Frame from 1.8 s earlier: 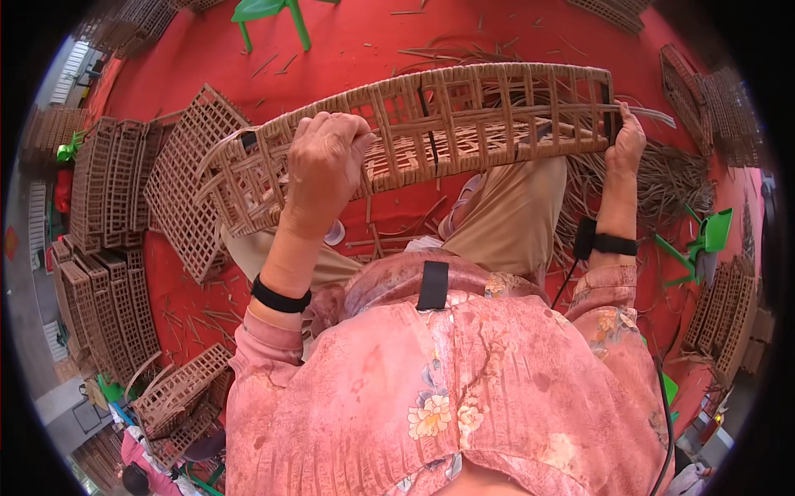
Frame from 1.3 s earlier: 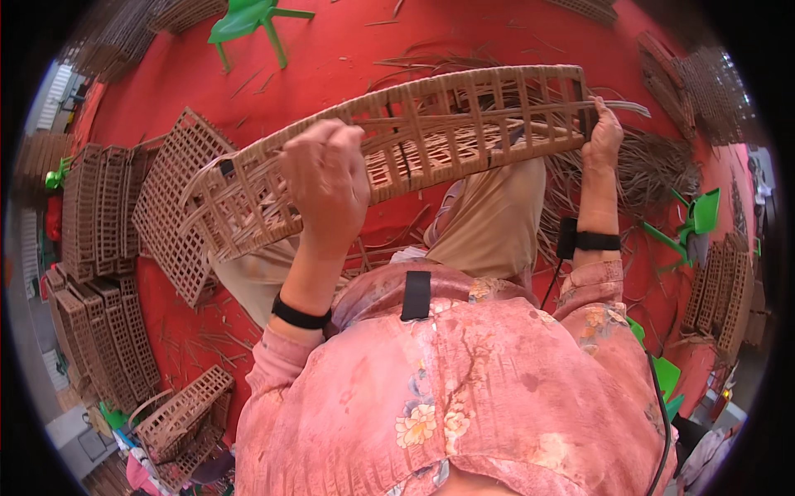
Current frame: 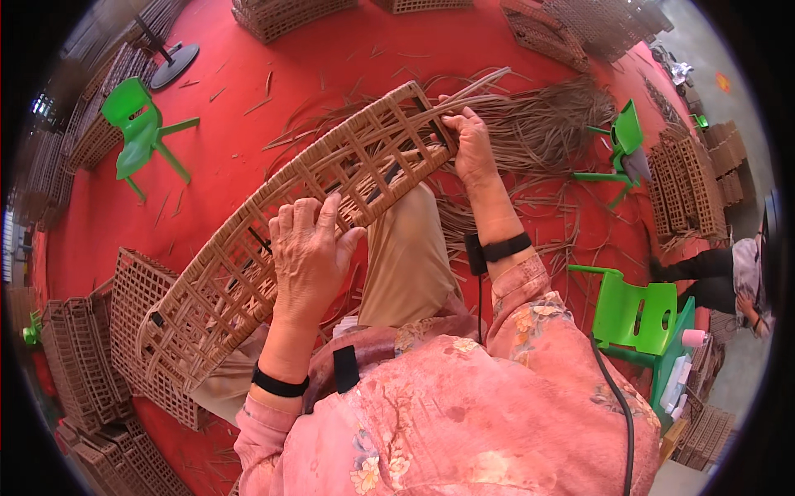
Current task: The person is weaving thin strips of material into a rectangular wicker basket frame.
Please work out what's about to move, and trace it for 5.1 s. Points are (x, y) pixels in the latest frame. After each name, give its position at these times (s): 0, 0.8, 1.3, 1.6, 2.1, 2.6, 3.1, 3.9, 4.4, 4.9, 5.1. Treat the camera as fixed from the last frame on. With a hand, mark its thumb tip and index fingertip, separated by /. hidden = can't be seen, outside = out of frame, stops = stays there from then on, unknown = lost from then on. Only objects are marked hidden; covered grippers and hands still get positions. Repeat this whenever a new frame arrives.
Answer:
rectangular wicker basket frame: (298, 211) (286, 222) (258, 230) (236, 198) (205, 228) (262, 179) (231, 192) (208, 229) (207, 225) (211, 220) (212, 216)
thin tan wicker strip: (360, 146) (327, 223) (288, 228) (261, 195) (221, 226) (289, 158) (254, 170) (233, 234) (257, 212) (262, 210) (262, 205)
left hand: (356, 232)/(334, 195) (243, 326)/(210, 315) (206, 356)/(184, 344) (176, 327)/(160, 314) (171, 329)/(154, 318) (163, 326)/(151, 310) (172, 306)/(150, 289) (183, 318)/(168, 306) (207, 285)/(185, 268) (210, 284)/(193, 271) (208, 286)/(191, 271)
right hand: (446, 112)/(440, 100) (489, 116)/(481, 115) (480, 93)/(469, 94) (451, 57)/(445, 62) (258, 177)/(254, 156) (180, 292)/(174, 285) (188, 280)/(181, 269) (194, 296)/(184, 295) (222, 267)/(197, 250) (222, 270)/(209, 259) (225, 273)/(207, 260)

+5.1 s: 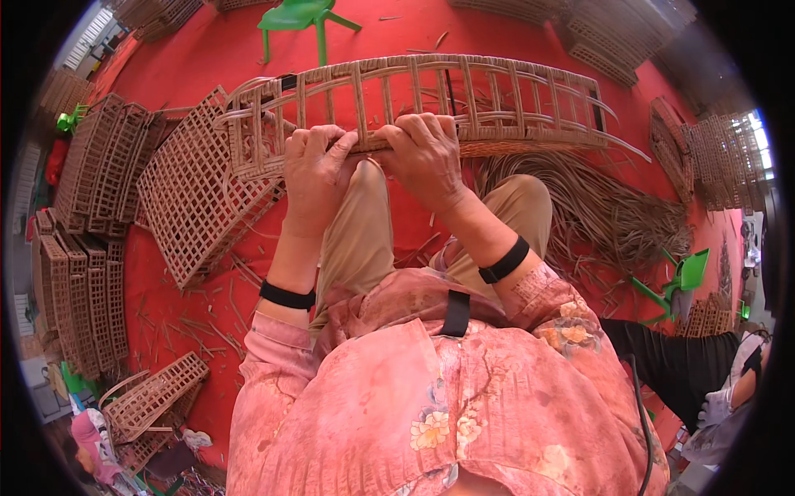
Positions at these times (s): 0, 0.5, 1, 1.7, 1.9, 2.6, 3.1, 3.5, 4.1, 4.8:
rectangular wicker basket frame: (416, 105) (419, 102) (428, 105) (435, 111) (441, 114) (442, 123) (440, 129) (449, 115) (464, 113) (476, 114)
thin tan wicker strip: (470, 131) (474, 126) (484, 134) (480, 142) (482, 143) (484, 159) (487, 164) (504, 156) (494, 152) (523, 154)
left hand: (355, 157)/(356, 132) (410, 150)/(414, 114) (404, 155)/(405, 132) (453, 161)/(462, 134) (455, 160)/(465, 134) (450, 173)/(463, 147) (473, 182)/(480, 161) (451, 168)/(459, 154) (471, 162)/(468, 147) (484, 164)/(479, 150)
right hand: (383, 159)/(383, 135) (440, 145)/(437, 115) (434, 149)/(435, 136) (477, 155)/(477, 133) (479, 154)/(480, 137) (502, 181)/(512, 154) (496, 182)/(503, 164) (481, 168)/(494, 172) (490, 160)/(498, 153) (494, 162)/(504, 154)

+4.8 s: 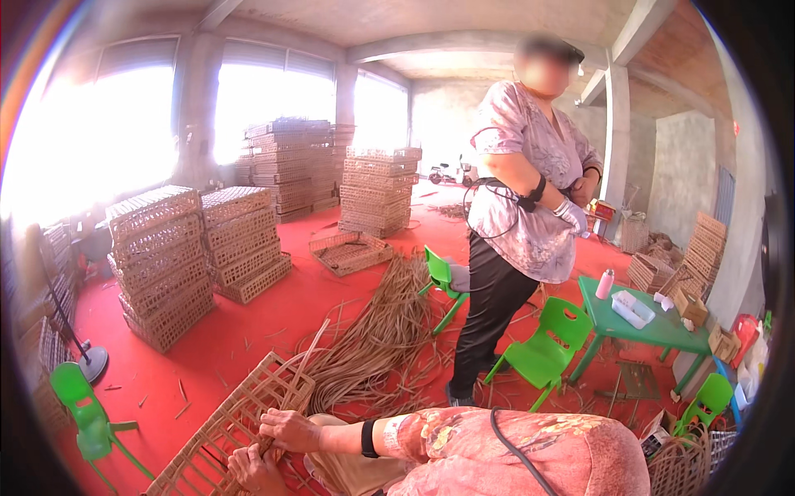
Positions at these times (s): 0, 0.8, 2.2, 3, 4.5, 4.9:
rectangular wicker basket frame: (234, 434) (220, 452) (231, 444) (227, 459) (211, 470) (216, 454)
thin tan wicker strip: (273, 422) (269, 437) (288, 417) (264, 460) (241, 475) (244, 457)
left hand: (269, 450)/(259, 448) (269, 454)/(258, 449) (284, 439)/(272, 429) (299, 418)/(294, 406) (268, 449)/(260, 444) (267, 406)/(263, 406)
right hand: (272, 443)/(268, 434) (279, 440)/(276, 436) (322, 367)/(324, 377) (322, 372)/(323, 379) (278, 437)/(268, 428) (276, 399)/(264, 390)

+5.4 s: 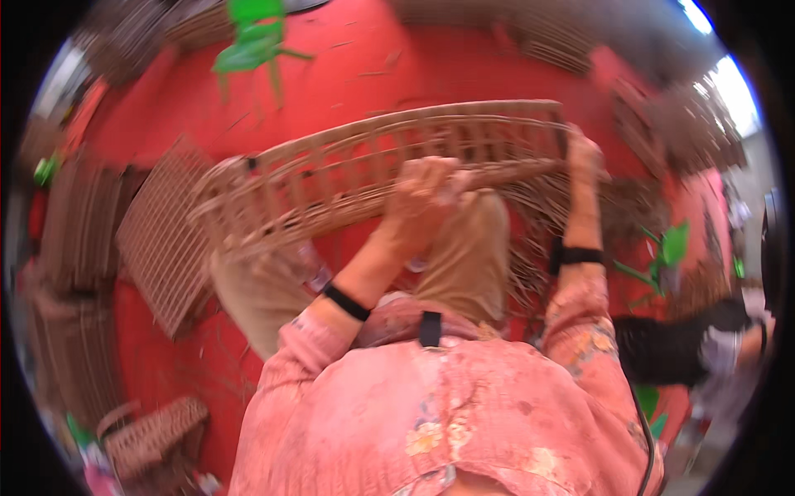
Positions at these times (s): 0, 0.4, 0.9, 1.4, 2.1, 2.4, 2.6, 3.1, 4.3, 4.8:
rectangular wicker basket frame: (379, 167) (399, 173) (380, 177) (378, 176) (311, 204) (311, 204) (311, 204) (311, 204) (311, 204) (321, 199)
long thin wicker strip: hidden hidden hidden hidden (192, 227) (243, 237) (228, 239) (241, 247) (231, 287) (227, 274)
left hand: (461, 199)/(464, 179) (368, 197)/(366, 181) (219, 217)/(191, 191) (238, 273)/(258, 271) (194, 219)/(174, 178) (225, 280)/(209, 246) (180, 296)/(170, 274) (173, 299)/(171, 288) (210, 290)/(217, 295) (204, 285)/(214, 299)
right hand: (571, 126)/(569, 133) (584, 127)/(580, 127) (593, 131)/(587, 133) (513, 134)/(505, 130) (176, 237)/(174, 190) (247, 180)/(248, 161) (294, 115)/(297, 117) (403, 90)/(360, 102) (265, 242)/(263, 232) (266, 248)/(269, 227)

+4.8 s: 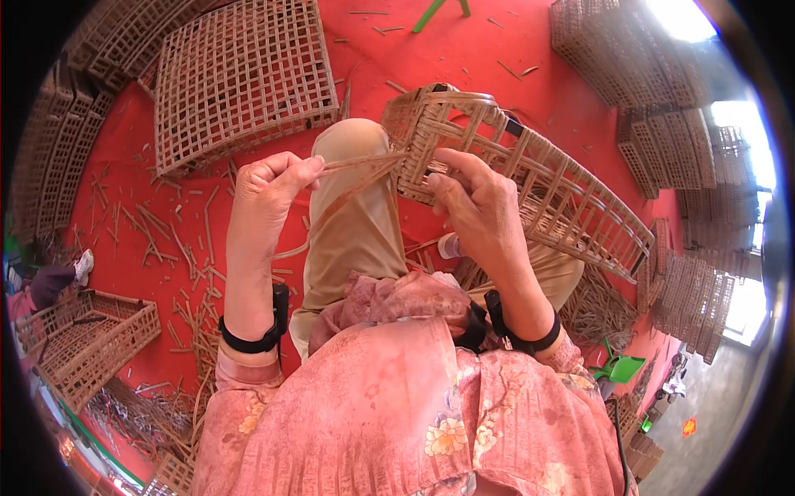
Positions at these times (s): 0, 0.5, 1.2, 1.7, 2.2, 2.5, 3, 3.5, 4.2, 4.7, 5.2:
rectangular wicker basket frame: (528, 184) (527, 182) (527, 183) (535, 180) (541, 188) (551, 193) (547, 194) (547, 198) stops
long thin wicker strip: (360, 171) (389, 164) (408, 160) (443, 164) (383, 133) (382, 143) (404, 154) (458, 175) (494, 188) stops
left hand: (315, 162)/(314, 187) (377, 158)/(376, 164) (399, 156)/(384, 163) (429, 142)/(423, 135) (446, 173)/(446, 154) (460, 171)/(460, 154) (484, 186)/(482, 168) (541, 215)/(546, 208) (550, 213)/(554, 202) (550, 214)/(538, 213) (554, 217)/(542, 213)
right hand: (435, 179)/(439, 156) (432, 171)/(437, 164) (437, 169)/(433, 162) (481, 188)/(480, 190) (476, 182)/(477, 178) (488, 189)/(491, 198) (518, 201)/(517, 192) (573, 239)/(567, 236) (576, 245)/(572, 249) (573, 228)/(567, 212) (569, 228)/(563, 220)

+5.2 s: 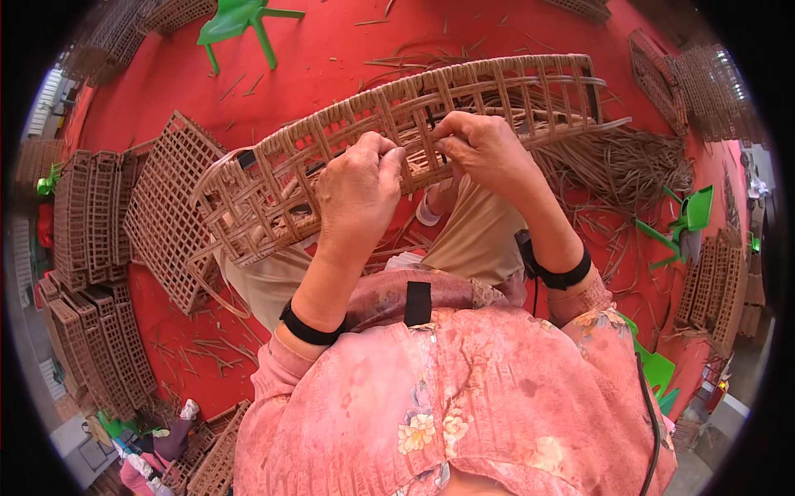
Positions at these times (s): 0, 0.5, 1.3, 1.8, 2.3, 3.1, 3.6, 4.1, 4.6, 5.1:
rectangular wicker basket frame: (388, 139) (399, 138) (411, 131) (416, 128) (432, 118) (439, 100) (437, 109) (470, 109) (454, 103) (410, 107)
long thin wicker strip: (311, 193) (354, 163) (388, 145) (393, 146) (427, 129) (436, 111) (519, 101) (541, 109) (520, 112) (413, 123)
left hand: (397, 152)/(388, 157) (465, 124)/(459, 118) (509, 102)/(511, 88) (492, 108)/(482, 98) (548, 84)/(547, 78) (541, 93)/(532, 82) (531, 83)/(524, 73) (589, 77)/(584, 84) (566, 88)/(558, 105) (563, 97)/(554, 94)
right hand: (441, 139)/(436, 136) (533, 112)/(529, 109) (585, 105)/(577, 107) (513, 109)/(512, 128) (600, 93)/(594, 94) (559, 86)/(549, 91) (593, 92)/(586, 94) (616, 81)/(613, 75) (580, 95)/(582, 87) (584, 92)/(578, 90)

